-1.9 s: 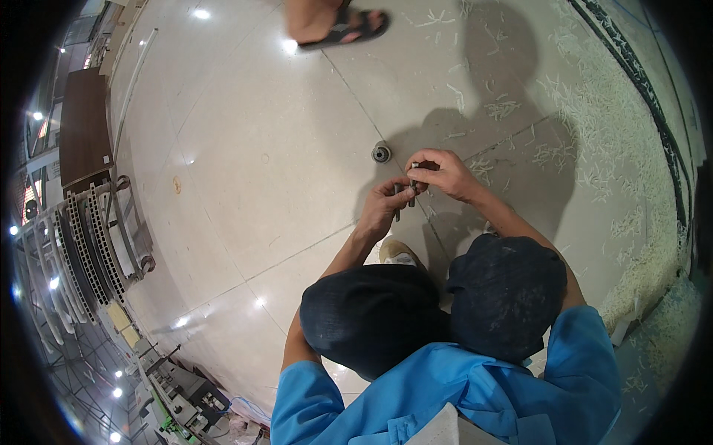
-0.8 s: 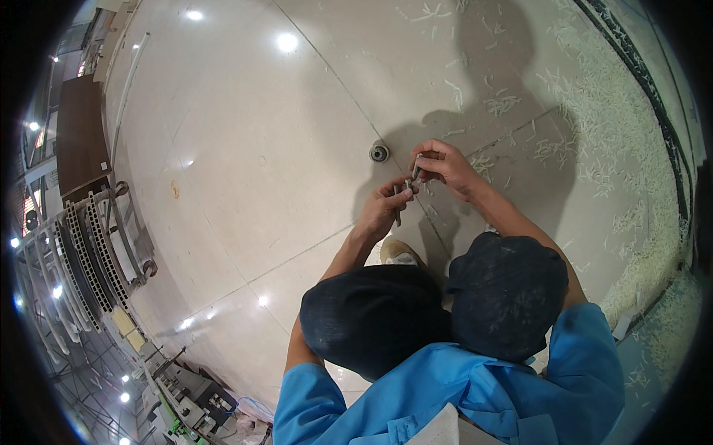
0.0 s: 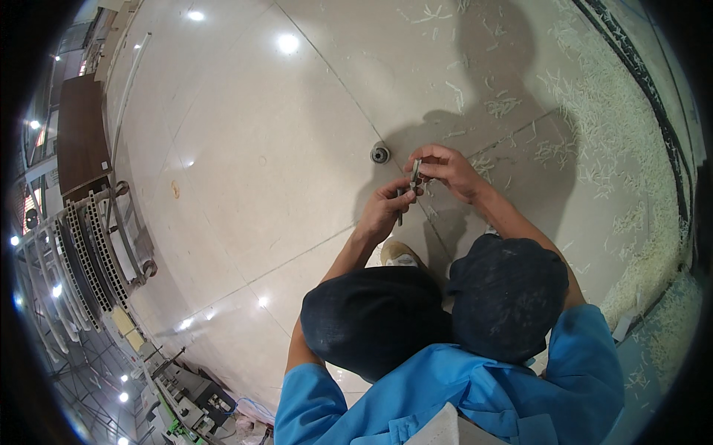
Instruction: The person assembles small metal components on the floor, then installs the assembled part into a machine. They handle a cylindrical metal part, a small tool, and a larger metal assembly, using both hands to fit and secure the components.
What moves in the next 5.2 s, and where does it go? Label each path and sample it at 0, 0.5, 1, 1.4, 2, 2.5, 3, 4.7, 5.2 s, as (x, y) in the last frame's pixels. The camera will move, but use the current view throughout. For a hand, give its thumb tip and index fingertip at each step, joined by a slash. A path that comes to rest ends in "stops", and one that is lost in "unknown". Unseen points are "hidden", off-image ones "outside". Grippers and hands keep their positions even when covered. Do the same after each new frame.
long steel router bit: (416, 172) (413, 173) (421, 153) (421, 167) (420, 169) (418, 170) (413, 169) (408, 185) (403, 169)
short dark steel router bit: (400, 208) (398, 207) (397, 206) (397, 207) (396, 208) (396, 209) (398, 205) (369, 170) (388, 172)
left hand: (412, 195)/(418, 182) (411, 193)/(415, 180) (411, 192)/(412, 180) (411, 190)/(415, 181) (411, 192)/(415, 184) (411, 194)/(417, 189) (408, 186)/(413, 178) (363, 171)/(371, 170) (380, 170)/(390, 168)
right hand: (421, 167)/(412, 159) (417, 173)/(409, 165) (437, 155)/(417, 148) (417, 171)/(416, 172) (415, 174)/(415, 179) (414, 178)/(415, 182) (406, 174)/(413, 181) (416, 192)/(422, 191) (403, 156)/(407, 167)

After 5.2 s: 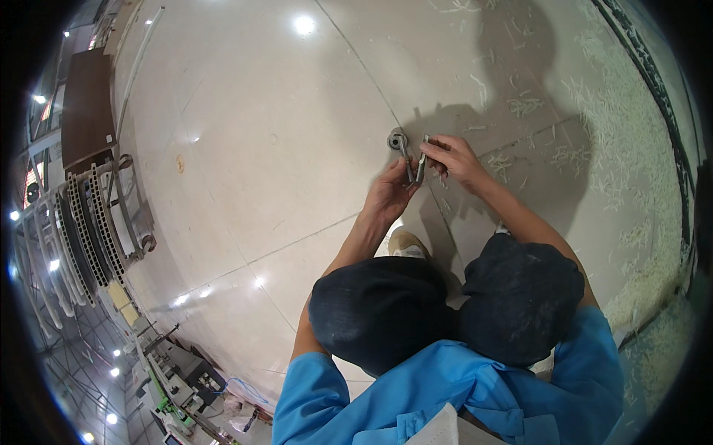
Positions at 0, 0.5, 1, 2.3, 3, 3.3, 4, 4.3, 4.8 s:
long steel router bit: (422, 159) (421, 162) (420, 161) (419, 161) (419, 162) (420, 161) (450, 147) (453, 150) (453, 156)
short dark steel router bit: (405, 160) (413, 162) (413, 161) (411, 160) (410, 160) (410, 161) (424, 173) stops
left hand: (398, 157)/(408, 156) (408, 159)/(418, 157) (409, 159)/(420, 158) (408, 159)/(419, 158) (405, 162)/(416, 160) (404, 163)/(416, 160) (417, 163)/(428, 168) (417, 164)/(423, 169) (417, 175)/(424, 168)
right hand: (425, 146)/(426, 157) (418, 150)/(422, 157) (418, 151)/(422, 158) (417, 150)/(420, 158) (415, 150)/(420, 159) (418, 148)/(420, 154) (433, 154)/(434, 157) (436, 157)/(435, 160) (437, 162)/(434, 163)

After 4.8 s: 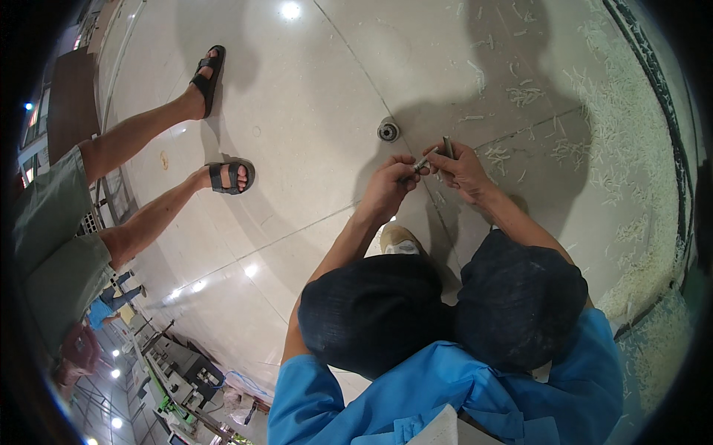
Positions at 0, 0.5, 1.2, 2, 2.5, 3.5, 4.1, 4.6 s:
long steel router bit: (448, 148) (448, 149) hidden hidden hidden (398, 145) stops
short dark steel router bit: (420, 165) (423, 161) (389, 154) (392, 152) (397, 155) (356, 150) stops
left hand: (410, 168)/(416, 160) (414, 168)/(419, 161) (382, 159)/(386, 162) (389, 169)/(394, 162) (393, 167)/(399, 166) (349, 148)/(360, 146) stops
right hand: (431, 154)/(428, 155) (431, 155)/(428, 157) (439, 128)/(439, 132) (429, 127)/(426, 130) (434, 135)/(426, 125) (402, 152)/(384, 134) stops

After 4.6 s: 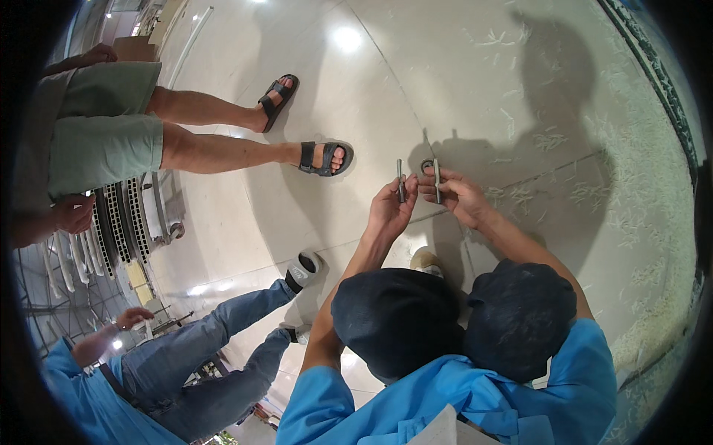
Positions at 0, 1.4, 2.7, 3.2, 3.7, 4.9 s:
round steel collet nut: (428, 167) (428, 167) (429, 175) (431, 185) (433, 192) (439, 193)
long steel router bit: (437, 181) (435, 164) (463, 158) (453, 175) (466, 191) (464, 202)
short dark steel router bit: (400, 181) (416, 193) hidden hidden (472, 155) (472, 155)
left hand: (395, 179)/(404, 177) (415, 187)/(421, 180) (441, 187)/(434, 169) (445, 201)/(440, 173) (442, 208)/(440, 172) (450, 204)/(446, 181)
right hand: (441, 184)/(426, 172) (425, 171)/(427, 175) (474, 150)/(464, 153) (472, 171)/(463, 171) (471, 197)/(468, 189) (463, 207)/(464, 200)

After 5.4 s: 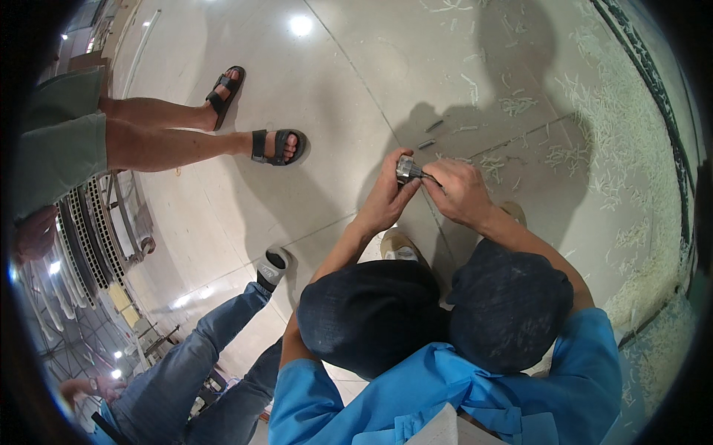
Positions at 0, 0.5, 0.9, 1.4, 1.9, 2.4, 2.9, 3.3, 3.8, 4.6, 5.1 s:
left hand: (418, 180)/(411, 153) (399, 160)/(404, 162) (398, 155)/(409, 163) (402, 159)/(412, 159) (404, 161)/(415, 159) (391, 154)/(405, 150) (398, 159)/(411, 152) (398, 158)/(411, 152) (401, 164)/(414, 156) (393, 158)/(402, 162) (392, 155)/(400, 166)

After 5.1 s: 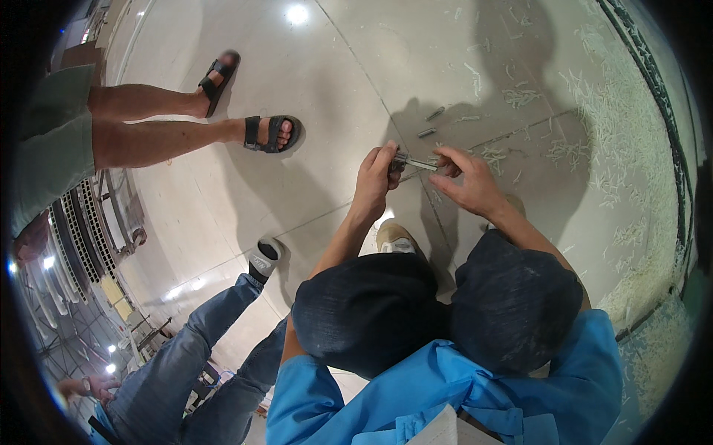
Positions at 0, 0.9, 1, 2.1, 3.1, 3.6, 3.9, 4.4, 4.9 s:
round steel collet nut: (397, 161) (411, 162) (411, 162) (428, 170) (407, 161) (406, 164) (371, 150) (414, 183) (417, 171)
long steel router bit: (420, 165) (415, 190) (415, 190) (450, 178) (430, 170) (424, 169) (440, 167) stops
left hand: (391, 142)/(399, 154) (400, 139)/(420, 167) (400, 139)/(420, 167) (441, 196)/(439, 154) (394, 153)/(414, 141) (390, 158)/(405, 146) (361, 150)/(375, 136) (409, 161)/(426, 172) (408, 162)/(424, 159)
right hand: (435, 179)/(437, 153) (420, 197)/(411, 202) (420, 196)/(411, 201) (432, 182)/(425, 158) (425, 177)/(435, 171) (428, 176)/(436, 175) (449, 176)/(449, 170) (443, 177)/(441, 167) (447, 179)/(447, 171)

